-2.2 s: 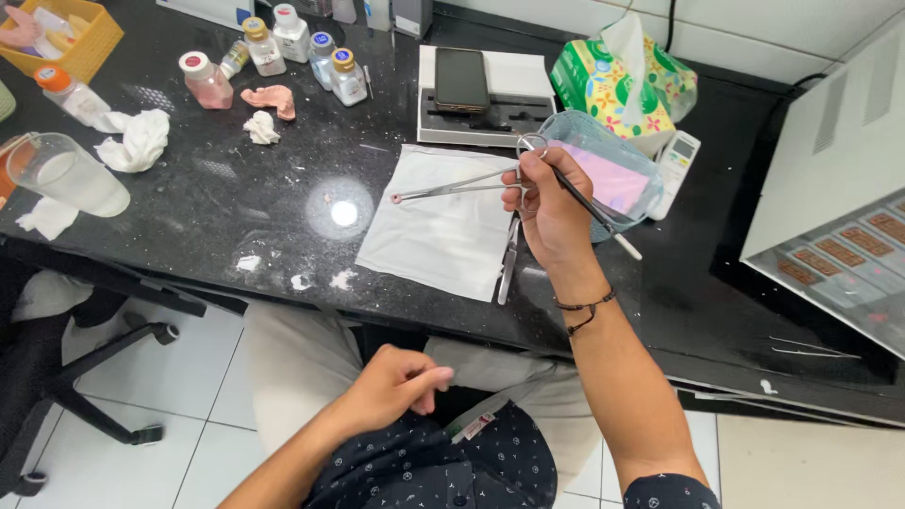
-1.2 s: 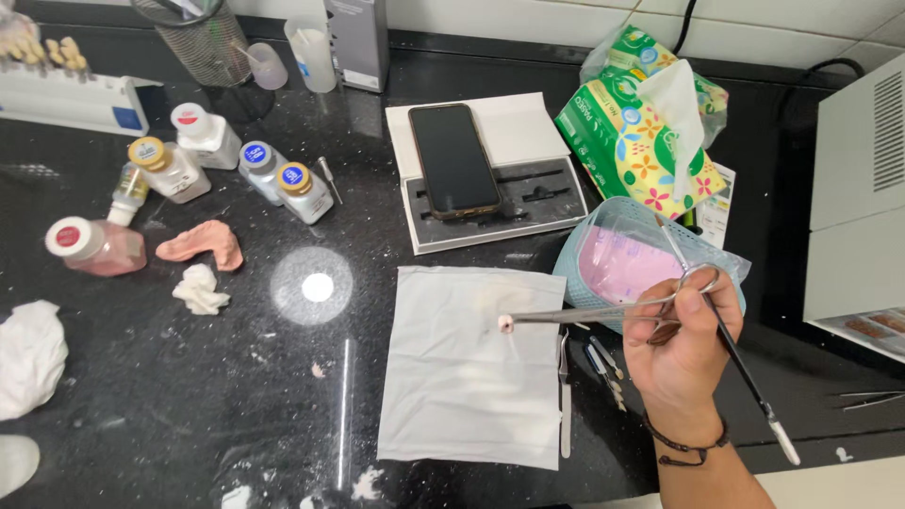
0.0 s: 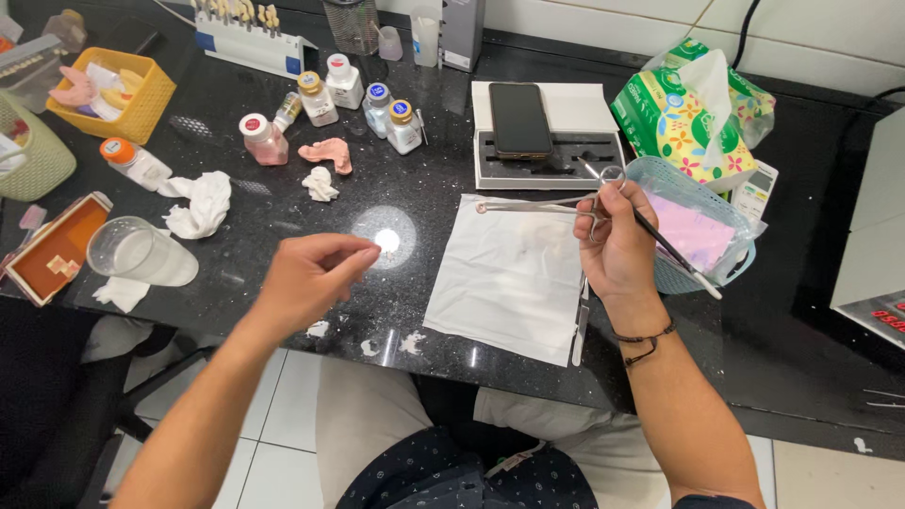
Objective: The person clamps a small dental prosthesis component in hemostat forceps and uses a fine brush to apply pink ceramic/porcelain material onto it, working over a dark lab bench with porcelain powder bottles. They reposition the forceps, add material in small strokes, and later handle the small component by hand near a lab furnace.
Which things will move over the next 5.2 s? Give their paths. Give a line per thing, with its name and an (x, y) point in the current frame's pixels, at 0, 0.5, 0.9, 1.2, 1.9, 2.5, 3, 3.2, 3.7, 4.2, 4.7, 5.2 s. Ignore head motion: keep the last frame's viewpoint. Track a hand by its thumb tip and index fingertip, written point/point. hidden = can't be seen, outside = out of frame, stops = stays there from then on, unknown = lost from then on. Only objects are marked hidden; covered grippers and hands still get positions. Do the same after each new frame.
steel hemostat forceps: (552, 206) (549, 228) (594, 229) (627, 212) (659, 233) (606, 237) (560, 228) (566, 237) (576, 246) (601, 237) (595, 239) (567, 250)
small pink-white dental crown: (481, 208) (477, 233) (521, 234) (561, 208) (588, 246) (531, 250) (487, 222) (493, 232) (509, 244) (538, 241) (527, 240) (495, 249)
fine black-handled brush: (651, 229) (650, 247) (692, 250) (725, 248) (737, 248) (703, 250) (663, 259) (676, 269) (688, 272) (693, 258) (691, 259) (680, 275)
large white tissue sheet: (509, 279) (509, 279) (509, 279) (509, 279) (586, 105) (573, 120) stops
yellow dental arch model: hidden hidden hidden hidden (543, 237) (541, 247) (464, 204) (469, 225) (471, 229) (425, 174) (404, 163) (460, 240)
left hand: (371, 257)/(373, 253) (367, 183)/(314, 97) (396, 271)/(383, 226) (481, 355)/(491, 289) (521, 90)/(532, 80) (530, 256)/(542, 239) (467, 209)/(479, 188) (475, 231)/(489, 209) (477, 237)/(496, 211) (437, 180)/(461, 152) (414, 167)/(438, 142) (466, 248)/(483, 226)
right hand: (611, 189)/(611, 194) (606, 209)/(606, 214) (658, 207)/(657, 215) (699, 198)/(695, 205) (724, 212)/(715, 213) (675, 212)/(675, 211) (628, 219)/(622, 222) (633, 224)/(629, 228) (647, 228)/(646, 231) (663, 218)/(659, 230) (660, 221)/(657, 225) (638, 237)/(642, 234)

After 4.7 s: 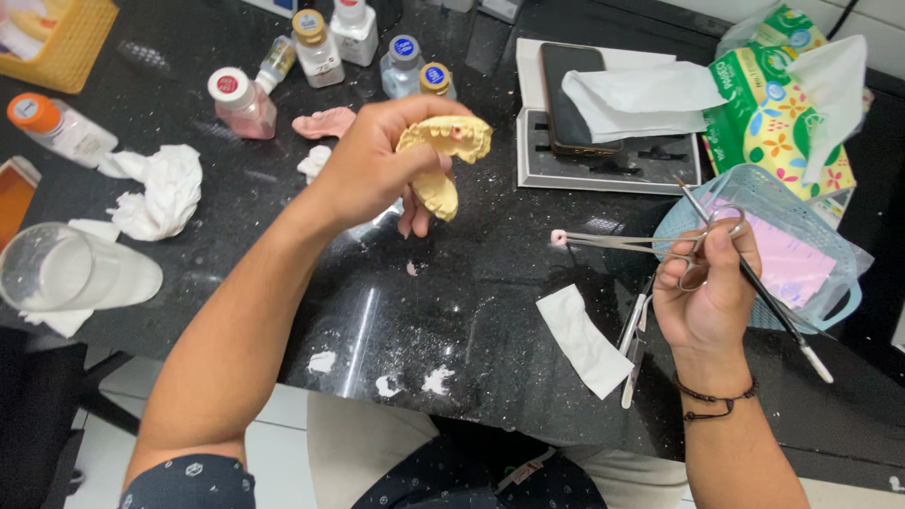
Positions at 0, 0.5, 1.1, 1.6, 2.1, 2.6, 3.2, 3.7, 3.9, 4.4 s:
steel hemostat forceps: (639, 243) (609, 257) (585, 257) (590, 265) (606, 287) (631, 305) (635, 289) (603, 279) (620, 272) (641, 258)
small pink-white dental crown: (559, 238) (525, 249) (503, 247) (508, 261) (521, 301) (514, 292) (534, 299) (533, 296) (552, 281) (585, 242)
fine black-handled brush: (755, 280) (747, 301) (722, 299) (717, 294) (730, 299) (753, 331) (744, 308) (715, 296) (729, 292) (734, 282)
yellow dental arch model: (441, 158) (500, 253) (492, 251) (497, 255) (498, 258) (498, 254) (498, 258) (505, 269) (499, 265) (498, 262)
left hand: (447, 158)/(477, 125) (501, 258)/(522, 231) (490, 262)/(511, 222) (497, 265)/(520, 224) (496, 267)/(518, 229) (494, 263)/(518, 226) (495, 265)/(522, 229) (506, 276)/(536, 242) (502, 270)/(534, 240) (502, 265)/(530, 238)
right hand: (724, 232)/(717, 235) (700, 252)/(702, 247) (670, 255)/(672, 250) (668, 262)/(672, 255) (674, 284)/(678, 265) (705, 333)/(710, 319) (710, 292)/(708, 282) (676, 260)/(662, 241) (694, 259)/(679, 245) (694, 261)/(683, 256)

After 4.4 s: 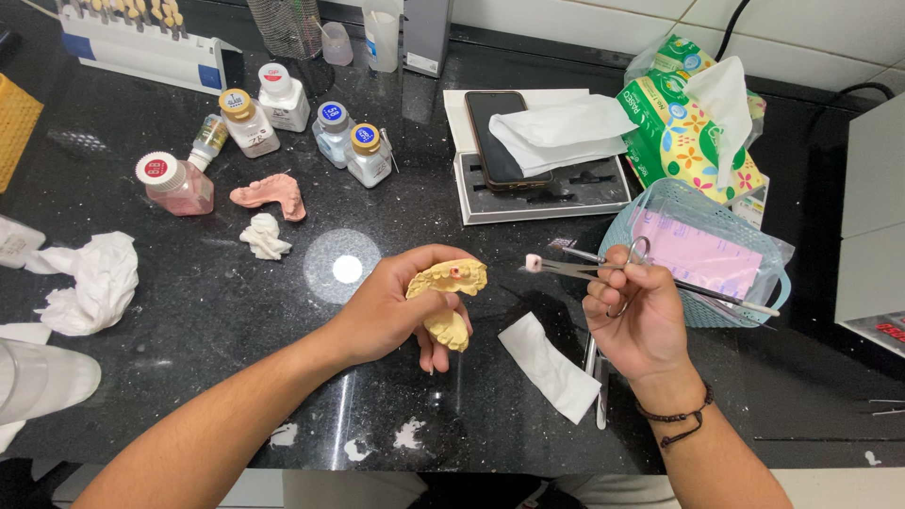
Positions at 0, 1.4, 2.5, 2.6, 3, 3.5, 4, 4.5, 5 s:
steel hemostat forceps: (585, 271) (510, 326) (465, 309) (469, 312) (489, 335) (488, 354) (481, 331) (459, 309) (466, 330)
small pink-white dental crown: (533, 263) (448, 282) (432, 269) (442, 283) (463, 339) (484, 386) (473, 314) (430, 215) (441, 239)
fine black-handled brush: (670, 281) (608, 394) (568, 367) (568, 362) (573, 362) (566, 356) (554, 361) (555, 368) (573, 414)
yellow dental arch model: (445, 296) (436, 279) stops
left hand: (453, 297)/(477, 267) (481, 345)/(498, 336) (466, 311)/(480, 312) (472, 322)/(484, 322) (482, 354)/(499, 341) (472, 358)/(500, 348) (482, 355)/(489, 347) (453, 272)/(465, 307) (463, 285)/(462, 331)
right hand: (632, 267)/(622, 264) (538, 380)/(552, 374) (505, 339)/(529, 318) (512, 331)/(529, 314) (522, 336)/(526, 318) (519, 329)/(522, 313) (504, 338)/(512, 324) (507, 348)/(509, 328) (510, 401)/(521, 380)

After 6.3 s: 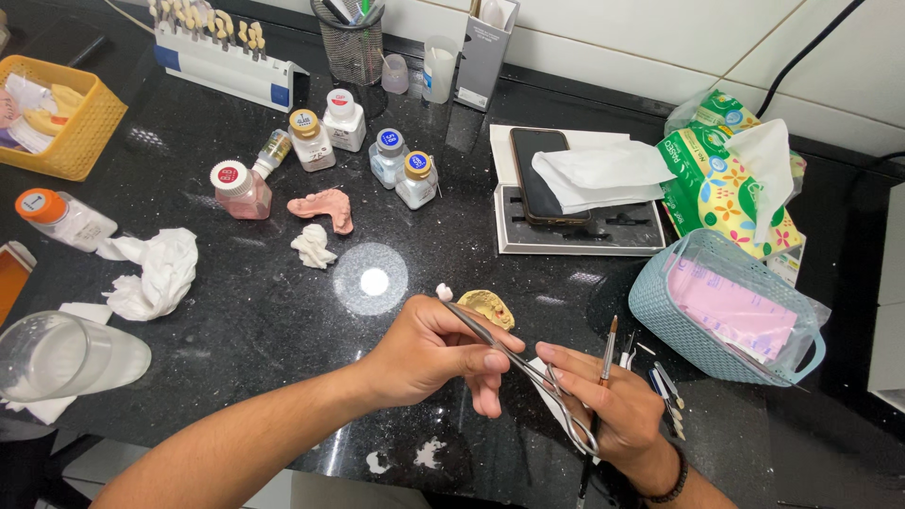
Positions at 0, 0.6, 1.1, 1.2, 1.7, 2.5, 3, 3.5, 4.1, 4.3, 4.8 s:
steel hemostat forceps: (515, 359) (529, 353) (508, 326) (504, 328) (495, 292) (499, 323) (499, 331) stops
small pink-white dental crown: (444, 291) (448, 288) (440, 272) (438, 260) (411, 268) (417, 297) stops
fine black-handled brush: (597, 413) (605, 407) (605, 383) (616, 391) (712, 383) (525, 424) (532, 426) stops
left hand: (496, 356)/(513, 352) (492, 339)/(515, 330) (482, 312)/(502, 311) (479, 306)/(498, 312) (469, 290)/(490, 287) (473, 323)/(492, 316) (472, 328)/(493, 328) (473, 330)/(494, 327) (474, 331)/(492, 340) (472, 330)/(492, 335) (470, 329)/(492, 317)
right hand: (551, 379)/(559, 367) (559, 366)/(566, 353) (568, 342)/(574, 323) (585, 344)/(586, 319) (673, 328)/(659, 314) (480, 365)/(502, 359) stops

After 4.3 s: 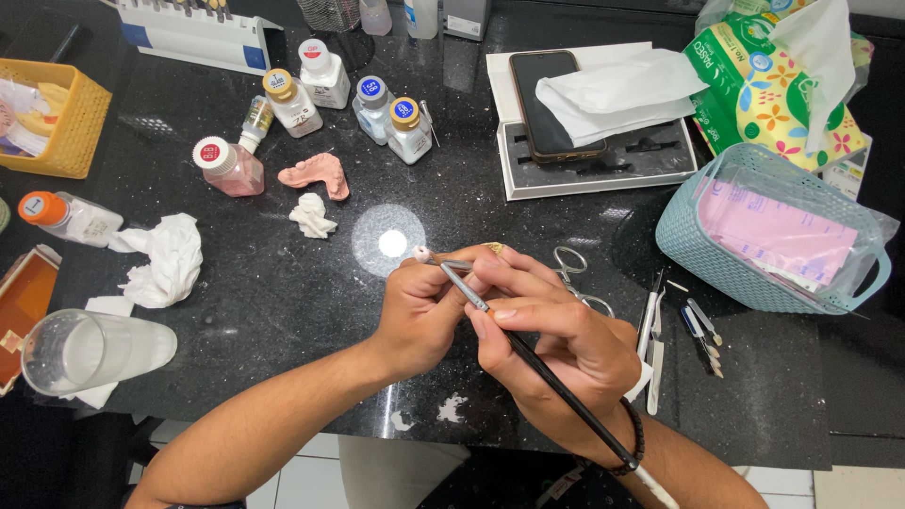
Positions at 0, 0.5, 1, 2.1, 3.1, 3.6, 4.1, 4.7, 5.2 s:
steel hemostat forceps: (513, 277) (514, 277) (514, 278) (516, 281) (556, 303) (548, 312) (552, 312) (537, 344) (464, 227)
small pink-white dental crown: (421, 254) (422, 252) (422, 253) (433, 286) (447, 280) (454, 309) (460, 311) (459, 400) (418, 306)
fine black-handled brush: (547, 375) (548, 375) (548, 374) (579, 357) (680, 340) (687, 336) (674, 350) (646, 340) (682, 303)
left hand: (481, 278)/(504, 281) (479, 277)/(504, 262) (480, 277)/(504, 270) (490, 289)/(506, 275) (500, 310)/(528, 287) (508, 334)/(535, 301) (511, 331)/(535, 302) (522, 348)/(532, 324) (454, 241)/(468, 235)
right hand: (480, 318)/(503, 309) (481, 314)/(504, 305) (483, 319)/(506, 307) (533, 312)/(529, 280) (604, 318)/(641, 304) (611, 313)/(650, 298) (629, 303)/(648, 303) (559, 323)/(596, 292) (660, 246)/(629, 228)

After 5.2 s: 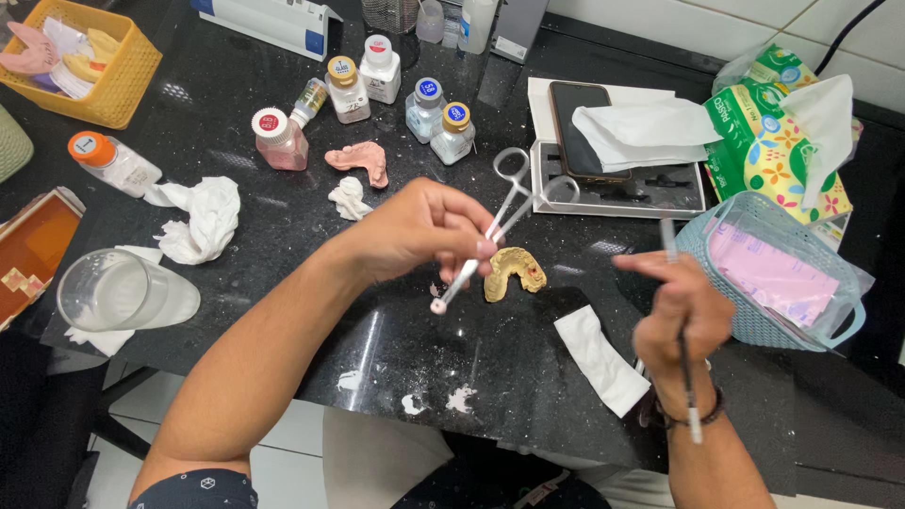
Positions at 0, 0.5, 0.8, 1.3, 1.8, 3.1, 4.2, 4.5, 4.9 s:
steel hemostat forceps: (492, 238) (493, 200) (524, 235) (493, 179) (485, 167) (500, 195) (541, 276) stops
small pink-white dental crown: (438, 305) (458, 274) (471, 295) (465, 244) (471, 238) (476, 255) (497, 337) stops
fine black-handled brush: (682, 332) (557, 351) (653, 386) (595, 324) (553, 282) (648, 329) (629, 373) (629, 361) (627, 359)
left hand: (483, 249)/(493, 246) (489, 211)/(495, 206) (514, 238)/(532, 238) (486, 179)/(510, 163) (479, 169)/(498, 149) (495, 191)/(515, 178) (536, 271)/(561, 256) stops
right hand: (669, 278)/(640, 260) (518, 325)/(519, 300) (597, 350)/(597, 331) (530, 312)/(538, 296) (493, 288)/(495, 288) (589, 311)/(602, 307) (576, 351)/(593, 344) (575, 343)/(589, 344) (570, 338)/(585, 342)

